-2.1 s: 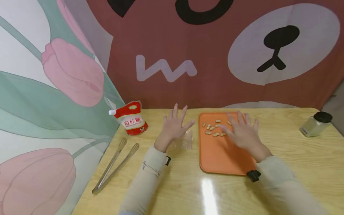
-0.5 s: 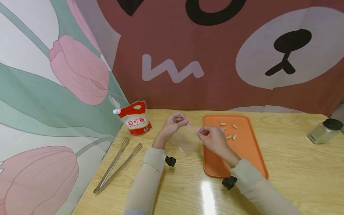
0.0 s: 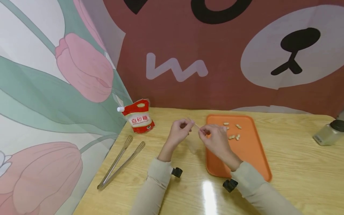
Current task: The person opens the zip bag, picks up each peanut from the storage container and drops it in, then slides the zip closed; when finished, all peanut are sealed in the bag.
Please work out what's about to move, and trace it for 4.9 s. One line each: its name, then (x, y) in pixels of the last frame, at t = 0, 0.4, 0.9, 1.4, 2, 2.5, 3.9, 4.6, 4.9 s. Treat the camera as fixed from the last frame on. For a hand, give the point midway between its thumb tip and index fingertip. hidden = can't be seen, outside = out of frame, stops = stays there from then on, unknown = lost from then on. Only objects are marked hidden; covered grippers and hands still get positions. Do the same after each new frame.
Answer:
clear zip bag: (193, 139) (195, 140) (195, 140) (195, 140) (200, 133) (198, 137) stops
peanut in shell: (238, 137) (238, 137) (238, 137) (238, 137) (238, 137) (238, 137) (236, 136) (237, 131) (220, 119)
left hand: (195, 125) (197, 125) (197, 128) (195, 130) (197, 127) (204, 129) stops
right hand: (200, 132) (200, 132) (197, 128) (200, 130) (206, 125) (208, 128) (237, 137) (238, 131) (221, 120)

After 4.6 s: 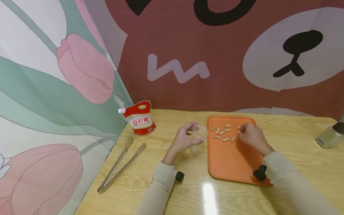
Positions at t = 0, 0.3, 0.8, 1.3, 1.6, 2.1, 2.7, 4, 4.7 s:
peanut in shell: (239, 133) (223, 121) (202, 125) (198, 127) hidden hidden hidden hidden hidden
peanut in shell: (239, 127) (239, 127) (239, 127) (239, 127) (239, 127) (239, 127) (239, 127) (210, 121) (199, 127)
right hand: (240, 133) (223, 122) (204, 125) (200, 128) (201, 128) (223, 124) (240, 128) (211, 122) (200, 129)

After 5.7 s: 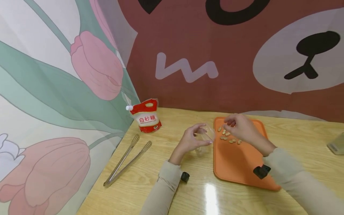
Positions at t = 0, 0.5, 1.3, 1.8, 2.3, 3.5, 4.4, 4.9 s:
peanut in shell: (239, 142) (239, 142) (237, 141) (230, 127) (210, 127) hidden hidden hidden
peanut in shell: (232, 141) (232, 141) (232, 141) (232, 141) (232, 141) (232, 141) (231, 141) (229, 134)
right hand: (224, 125) (241, 140) (240, 141) (229, 128) (210, 126) (225, 130) (232, 142) (232, 134)

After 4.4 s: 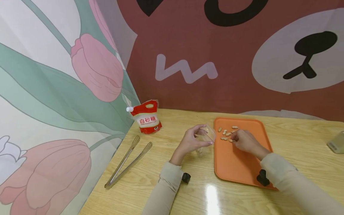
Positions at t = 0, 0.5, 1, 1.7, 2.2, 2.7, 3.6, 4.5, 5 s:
peanut in shell: (231, 141) (229, 134) (211, 128) (206, 129) hidden hidden hidden hidden hidden
peanut in shell: (224, 139) (224, 139) (224, 139) (224, 139) (224, 139) (224, 139) (221, 134) (207, 129) hidden
right hand: (232, 142) (232, 134) (213, 130) (209, 131) (216, 127) (222, 136) (223, 135) (208, 130) (207, 130)

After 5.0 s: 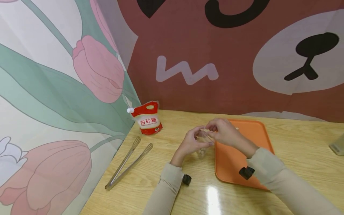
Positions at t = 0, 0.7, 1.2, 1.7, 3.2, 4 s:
peanut in shell: hidden (230, 135) (228, 135) (228, 132) (209, 130) hidden
right hand: (208, 131) (229, 130) (229, 136) (229, 134) (212, 131) (235, 131)

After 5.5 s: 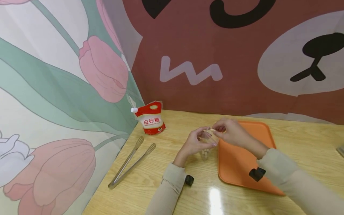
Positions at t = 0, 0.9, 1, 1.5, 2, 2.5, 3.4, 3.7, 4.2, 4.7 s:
peanut in shell: hidden hidden hidden (239, 127) (238, 129) (225, 125) (210, 131) hidden hidden hidden
right hand: (214, 132) (215, 129) (219, 125) (238, 127) (240, 131) (226, 127) (213, 133) (213, 132) (227, 129) (229, 136)

